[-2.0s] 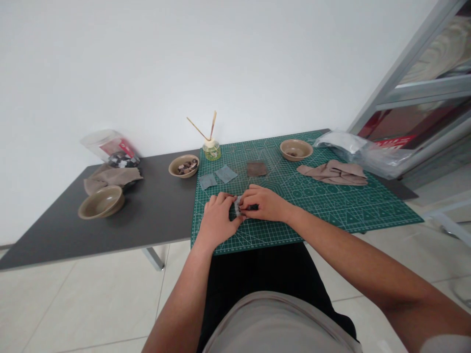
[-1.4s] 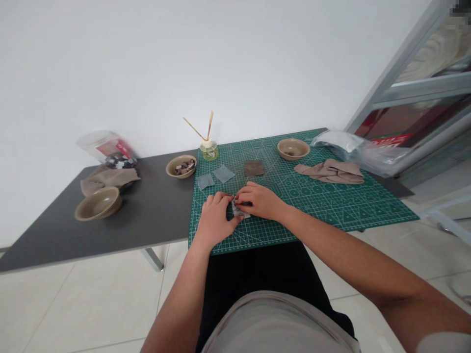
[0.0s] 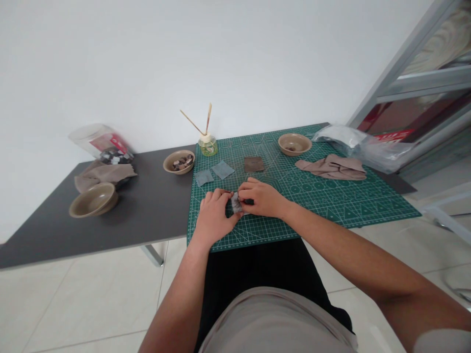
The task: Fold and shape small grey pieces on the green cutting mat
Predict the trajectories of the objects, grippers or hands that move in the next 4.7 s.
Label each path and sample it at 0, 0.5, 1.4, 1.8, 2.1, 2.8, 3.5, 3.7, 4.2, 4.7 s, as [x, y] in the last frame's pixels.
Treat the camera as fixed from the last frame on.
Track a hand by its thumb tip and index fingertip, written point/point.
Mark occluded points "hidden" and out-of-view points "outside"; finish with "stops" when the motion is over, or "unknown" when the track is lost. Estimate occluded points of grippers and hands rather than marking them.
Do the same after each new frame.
right hand: [242, 203]/[246, 206] [242, 204]/[247, 205] [237, 200]/[237, 202] [236, 205]/[234, 204] [237, 200]/[237, 200] [241, 196]/[243, 199] [247, 204]/[247, 205] [248, 203]/[248, 204] [246, 211]/[249, 212] [243, 209]/[245, 211]

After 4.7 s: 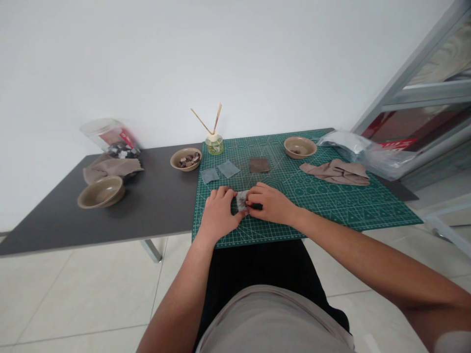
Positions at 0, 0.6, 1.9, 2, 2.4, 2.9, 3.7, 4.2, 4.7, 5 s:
grey sandpaper square: [242, 201] [241, 202] [245, 202] [245, 202] [251, 203] [255, 192] [258, 184] [271, 153] [258, 151] [265, 150]
small dark brown block: [234, 205] [233, 205] [233, 205] [233, 205] [230, 204] [225, 200] [229, 201] stops
left hand: [244, 211]/[238, 198] [244, 212]/[238, 198] [244, 211]/[238, 197] [244, 209]/[240, 195] [237, 204]/[239, 202] [230, 198]/[231, 197] [234, 201]/[234, 201] stops
right hand: [247, 207]/[250, 210] [243, 205]/[242, 207] [242, 203]/[242, 203] [241, 204]/[240, 202] [241, 203]/[240, 196] [243, 204]/[245, 190] [254, 194]/[256, 195] [273, 162]/[268, 154] [257, 161]/[251, 150] [263, 158]/[263, 144]

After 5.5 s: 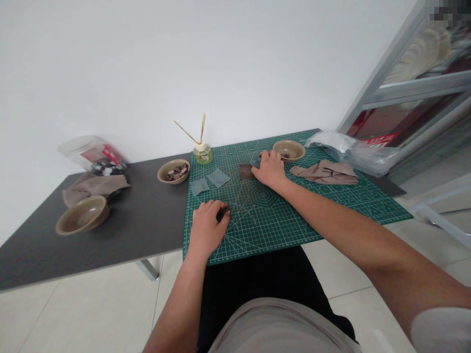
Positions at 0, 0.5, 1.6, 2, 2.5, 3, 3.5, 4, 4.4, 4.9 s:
brown sandpaper square with grey back: [247, 173] [247, 173] [241, 174] [242, 176] [240, 168] [226, 198] [229, 207] [236, 200] [242, 204] [223, 209]
left hand: [227, 212]/[228, 211] [227, 212]/[228, 211] [227, 212]/[228, 211] [227, 212]/[228, 211] [226, 210]/[230, 207] [230, 211]/[226, 204] [225, 208]/[224, 214] [220, 208]/[222, 199] [222, 207]/[223, 207] [223, 208]/[224, 213]
right hand: [254, 167]/[260, 157] [234, 176]/[235, 166] [237, 177]/[238, 172] [242, 176]/[239, 173] [246, 165]/[242, 155] [245, 186]/[244, 180] [240, 203]/[234, 190] [238, 199]/[235, 199] [234, 201]/[227, 198] [229, 208]/[215, 202]

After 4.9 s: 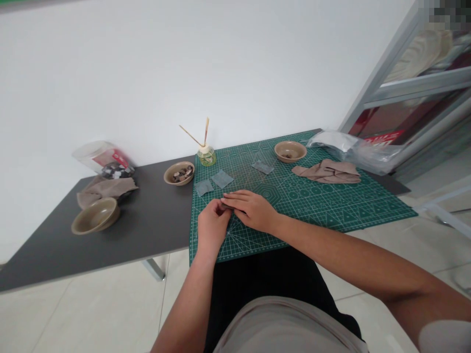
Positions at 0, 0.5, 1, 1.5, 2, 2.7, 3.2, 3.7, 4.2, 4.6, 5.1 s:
left hand: [227, 208]/[228, 212] [227, 209]/[226, 212] [227, 208]/[224, 212] [228, 206]/[224, 212] [228, 207]/[225, 210] [227, 207]/[225, 211] [227, 206]/[224, 210] [227, 205]/[222, 208] stops
right hand: [233, 208]/[219, 202] [231, 211]/[220, 202] [235, 212]/[221, 204] [237, 212]/[220, 202] [235, 210]/[221, 199] [236, 212]/[218, 202] [235, 212]/[218, 202] [236, 209]/[220, 198] [236, 211]/[220, 201] [238, 205]/[224, 194] [238, 204]/[226, 193]

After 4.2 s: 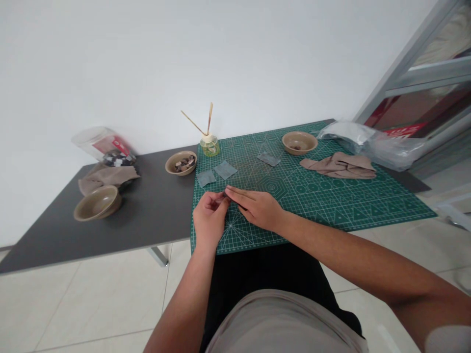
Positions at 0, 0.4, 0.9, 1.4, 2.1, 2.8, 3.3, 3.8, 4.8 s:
brown sandpaper square with grey back: [229, 196] [235, 192] [236, 192] [240, 191] [230, 199] hidden hidden [233, 199] [232, 197]
right hand: [239, 203]/[223, 193] [241, 198]/[227, 185] [242, 197]/[229, 185] [244, 194]/[231, 182] [238, 203]/[222, 194] [237, 205]/[223, 195] [238, 204]/[224, 194] [239, 201]/[226, 190] [238, 204]/[222, 197]

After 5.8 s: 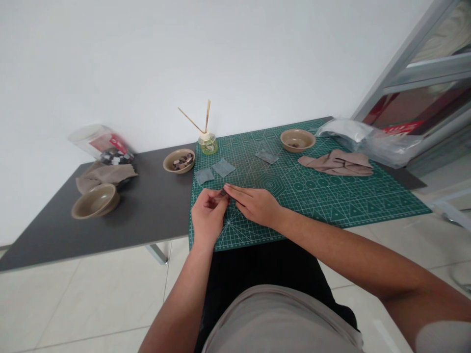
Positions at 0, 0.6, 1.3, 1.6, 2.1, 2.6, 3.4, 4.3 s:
brown sandpaper square with grey back: [227, 194] [234, 191] [240, 189] stops
left hand: [227, 196]/[222, 199] [225, 194]/[217, 196] [230, 195]/[228, 189] [230, 195]/[224, 190] [230, 194]/[230, 189] [229, 196]/[229, 192] stops
right hand: [237, 199]/[221, 189] [239, 195]/[225, 181] [241, 189]/[228, 185] [238, 192]/[225, 188] [232, 193]/[229, 191] [232, 194]/[229, 194] stops

